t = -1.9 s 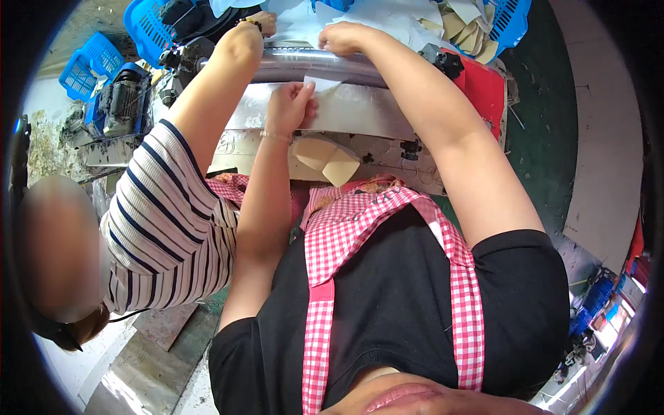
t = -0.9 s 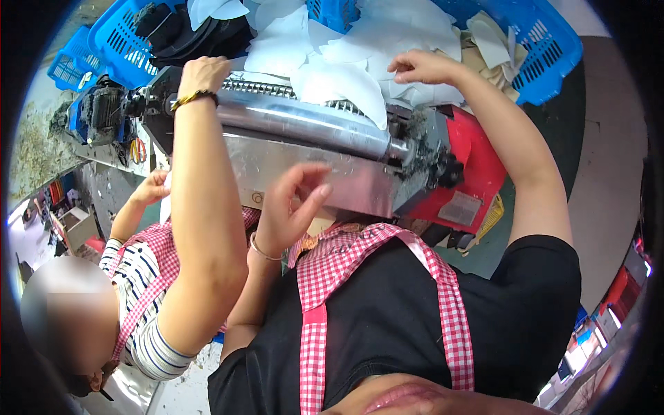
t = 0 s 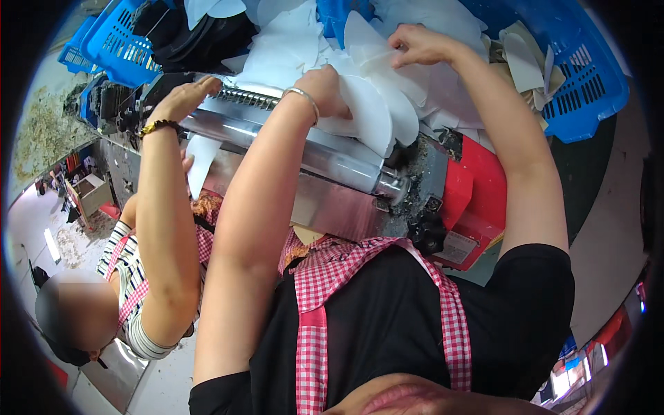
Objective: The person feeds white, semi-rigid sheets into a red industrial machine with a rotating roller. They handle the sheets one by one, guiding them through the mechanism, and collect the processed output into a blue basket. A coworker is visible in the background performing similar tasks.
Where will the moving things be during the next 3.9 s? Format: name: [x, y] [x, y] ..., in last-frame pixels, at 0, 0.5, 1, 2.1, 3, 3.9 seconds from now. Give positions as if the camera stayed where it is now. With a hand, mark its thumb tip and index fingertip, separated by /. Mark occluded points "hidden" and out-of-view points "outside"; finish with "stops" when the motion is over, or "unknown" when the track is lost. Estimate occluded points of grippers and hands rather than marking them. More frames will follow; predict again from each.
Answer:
bunch of white sheets: [389, 78] [416, 73] [402, 70] [402, 77] [448, 59] [448, 59]
left hand: [346, 106]/[328, 78] [417, 17]/outside [333, 64]/[331, 61] [389, 36]/[374, 23] outside [349, 85]/[343, 85]
right hand: [398, 67]/[396, 50] [440, 31]/outside [413, 86]/[396, 46] [434, 57]/[422, 41] [386, 73]/[366, 64] [470, 128]/[472, 124]

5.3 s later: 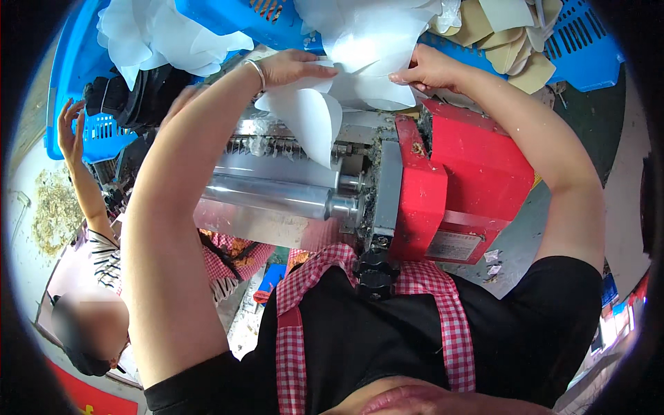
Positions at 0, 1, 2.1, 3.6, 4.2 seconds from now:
white curved sheet: [309, 119] [320, 123] [305, 128] [341, 78] hidden
left hand: [336, 74]/[320, 63] [315, 122]/[321, 98] [297, 110]/[304, 86] [317, 92]/[308, 63] outside
right hand: [390, 79]/[394, 78] [378, 77]/[376, 69] [424, 60]/[417, 42] [374, 95]/[380, 85] outside

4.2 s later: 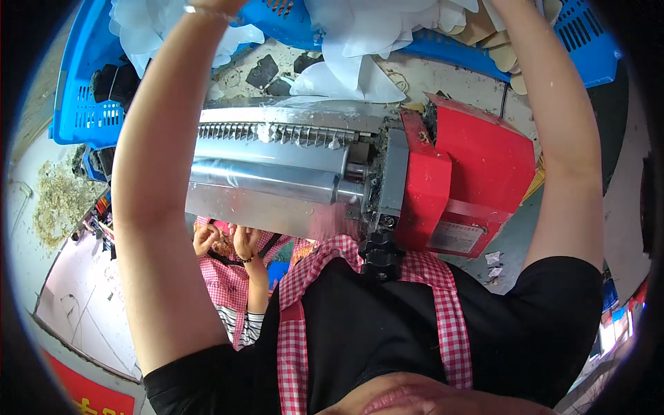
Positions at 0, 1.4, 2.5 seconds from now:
bunch of white sheets: [368, 23] [368, 23] outside
blue basket of white and tan sheets: [420, 16] [420, 16] outside
right hand: outside outside [553, 49]/[553, 37]

